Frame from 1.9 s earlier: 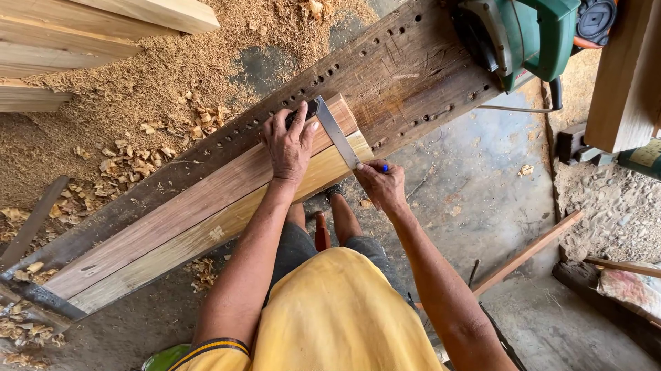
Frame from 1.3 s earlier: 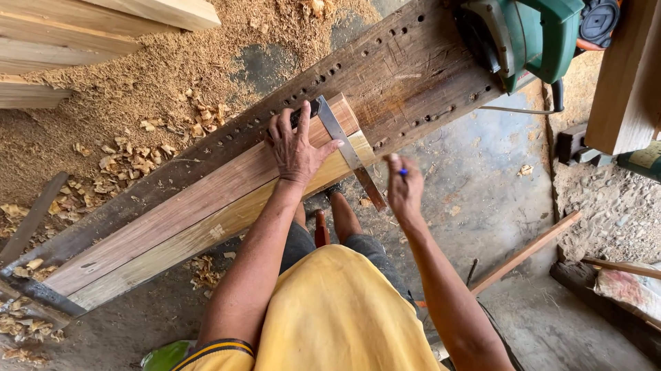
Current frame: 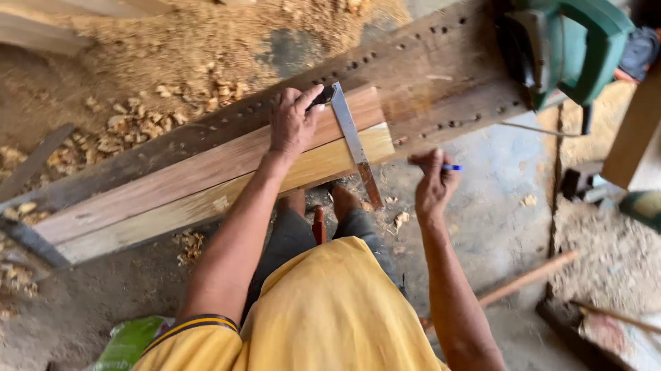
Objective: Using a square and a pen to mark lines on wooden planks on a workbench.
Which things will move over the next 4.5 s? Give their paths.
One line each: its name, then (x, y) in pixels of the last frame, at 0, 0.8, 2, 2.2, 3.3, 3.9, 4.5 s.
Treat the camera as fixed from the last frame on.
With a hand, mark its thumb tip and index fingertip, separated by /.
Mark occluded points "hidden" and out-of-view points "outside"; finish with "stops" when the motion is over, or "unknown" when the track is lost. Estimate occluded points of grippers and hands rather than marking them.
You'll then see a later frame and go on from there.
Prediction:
metal try square with black handle: (349, 128) (280, 170) (285, 164) (282, 167) (283, 167) (199, 221) (244, 202)
pen with blue cap: (444, 167) (321, 208) (324, 197) (337, 206) (305, 209) (325, 236) (279, 238)
left hand: (321, 109)/(319, 87) (253, 152)/(250, 139) (283, 170)/(253, 135) (284, 171)/(252, 135) (285, 172)/(254, 137) (162, 203)/(163, 195) (224, 183)/(217, 169)
right hand: (440, 153)/(424, 155) (306, 206)/(311, 203) (310, 193)/(309, 198) (328, 194)/(327, 191) (296, 206)/(294, 197) (309, 229)/(312, 226) (263, 238)/(265, 235)

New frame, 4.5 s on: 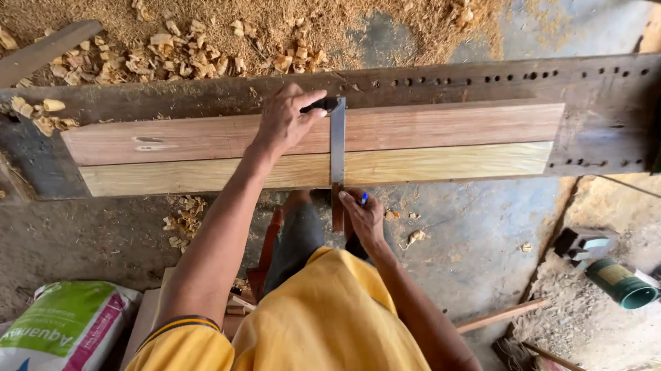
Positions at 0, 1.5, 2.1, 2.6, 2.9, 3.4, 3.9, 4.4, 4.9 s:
metal try square with black handle: (337, 146) (333, 161) (333, 160) (332, 159) (331, 159) (302, 147) (306, 161) stops
pen with blue cap: (362, 200) (364, 202) (361, 209) (355, 204) (354, 202) (394, 232) (339, 202) (339, 199) (372, 225)
left hand: (322, 116)/(322, 96) (317, 129)/(315, 107) (318, 129)/(315, 108) (316, 129)/(313, 108) (315, 128)/(312, 107) (283, 116)/(277, 94) (291, 130)/(286, 108) stops
right hand: (344, 194)/(342, 192) (344, 196)/(340, 196) (350, 199)/(350, 193) (346, 198)/(342, 190) (344, 194)/(342, 187) (384, 216)/(376, 215) (318, 201)/(320, 194) (317, 197)/(315, 194) (357, 218)/(343, 205)

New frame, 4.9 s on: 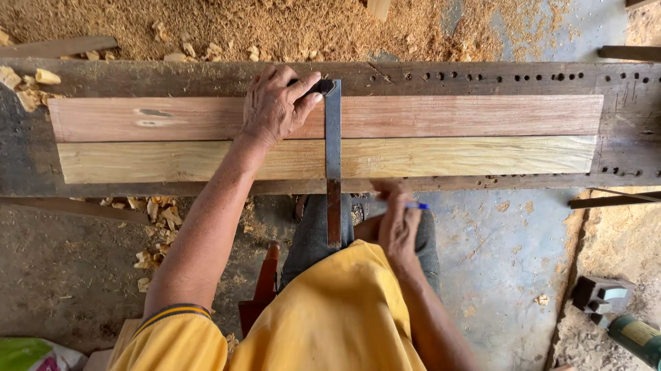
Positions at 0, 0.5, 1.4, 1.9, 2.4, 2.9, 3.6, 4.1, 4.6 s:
metal try square with black handle: (333, 138) (333, 139) (332, 137) (332, 137) (332, 135) (324, 139) (317, 139) stops
pen with blue cap: (413, 206) (361, 177) (359, 177) (361, 174) (362, 180) (407, 204) (348, 187) (352, 182) (353, 181)
left hand: (320, 96)/(315, 76) (320, 98)/(316, 77) (320, 98)/(315, 77) (320, 96)/(315, 76) (319, 95)/(314, 73) (308, 94)/(303, 76) (303, 99)/(297, 79) (304, 97)/(300, 75) (316, 126)/(299, 75)
right hand: (396, 194)/(375, 187) (349, 164)/(348, 156) (349, 166)/(345, 157) (349, 163)/(349, 155) (349, 173)/(345, 163) (383, 187)/(376, 184) (324, 187)/(323, 181) (328, 180)/(327, 181) (328, 180)/(328, 181)

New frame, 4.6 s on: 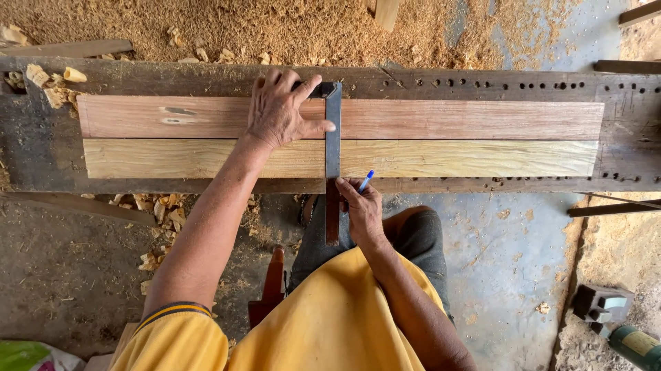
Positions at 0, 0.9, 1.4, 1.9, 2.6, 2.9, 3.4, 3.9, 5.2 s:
metal try square with black handle: (333, 139) (328, 133) (331, 133) (259, 130) (302, 139) (317, 140) (321, 148) stops
pen with blue cap: (365, 183) (353, 161) (362, 209) (373, 217) (339, 208) (345, 188) (353, 189) (382, 196) (343, 185)
left hand: (331, 129)/(316, 80) (331, 138)/(309, 67) (333, 138)/(313, 65) (241, 88)/(238, 78) (291, 101)/(283, 80) (308, 101)/(302, 80) (311, 108)/(305, 87) stops
right hand: (341, 182)/(341, 182) (342, 152)/(340, 143) (348, 205)/(345, 197) (363, 221)/(361, 223) (320, 216)/(320, 215) (323, 193)/(323, 192) (330, 190)/(330, 191) (364, 193)/(350, 198) (330, 174)/(328, 165)

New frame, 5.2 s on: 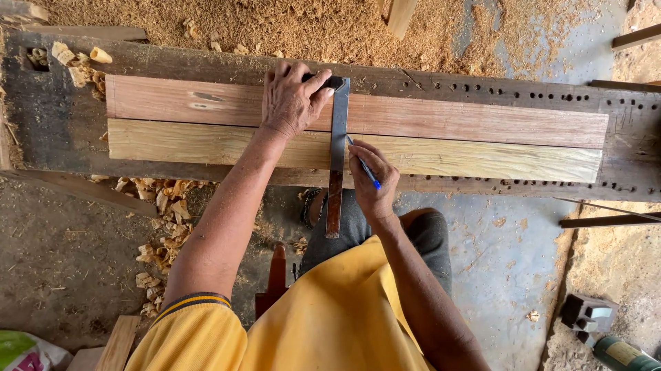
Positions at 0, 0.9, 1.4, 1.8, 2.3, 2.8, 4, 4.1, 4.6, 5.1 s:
metal try square with black handle: (339, 132) (296, 130) (299, 130) (299, 128) (298, 129) (298, 129) (298, 129) (299, 128) (291, 127) (289, 129)
pen with blue cap: (365, 166) (368, 205) (362, 203) (357, 202) (346, 192) (330, 163) (318, 168) (320, 168) (354, 216) (358, 243)
left hand: (333, 93)/(327, 73) (287, 90)/(283, 71) (290, 88)/(287, 70) (290, 87)/(286, 68) (288, 86)/(285, 67) (289, 87)/(284, 67) (288, 86)/(284, 67) (287, 87)/(284, 67) (281, 86)/(276, 69) (279, 87)/(275, 68)
right hand: (353, 155)/(352, 147) (350, 197)/(352, 189) (344, 195)/(345, 188) (339, 195)/(341, 187) (328, 184)/(329, 177) (314, 153)/(313, 146) (308, 157)/(305, 150) (308, 158)/(306, 151) (342, 202)/(341, 194) (344, 235)/(343, 226)

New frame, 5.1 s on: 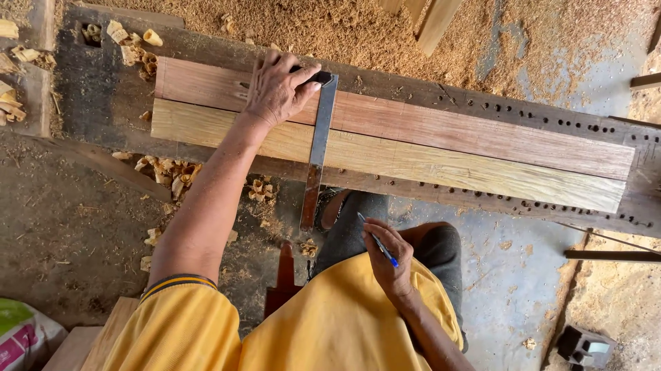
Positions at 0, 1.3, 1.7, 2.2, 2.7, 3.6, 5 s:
metal try square with black handle: (321, 128) (326, 127) (326, 128) (324, 126) (325, 126) (323, 119) (225, 310)
pen with blue cap: (380, 243) (363, 220) (359, 162) (350, 153) (348, 192) (348, 201) outside
left hand: (318, 87)/(317, 69) (321, 86)/(322, 64) (321, 87)/(321, 66) (331, 122)/(319, 64) (329, 121)/(318, 62) (328, 114)/(316, 54) (222, 333)/(235, 325)
right hand: (367, 235)/(368, 226) (348, 212)/(349, 203) (342, 152)/(342, 145) (337, 143)/(338, 135) (334, 180)/(331, 171) (329, 197)/(326, 195) outside/(366, 369)

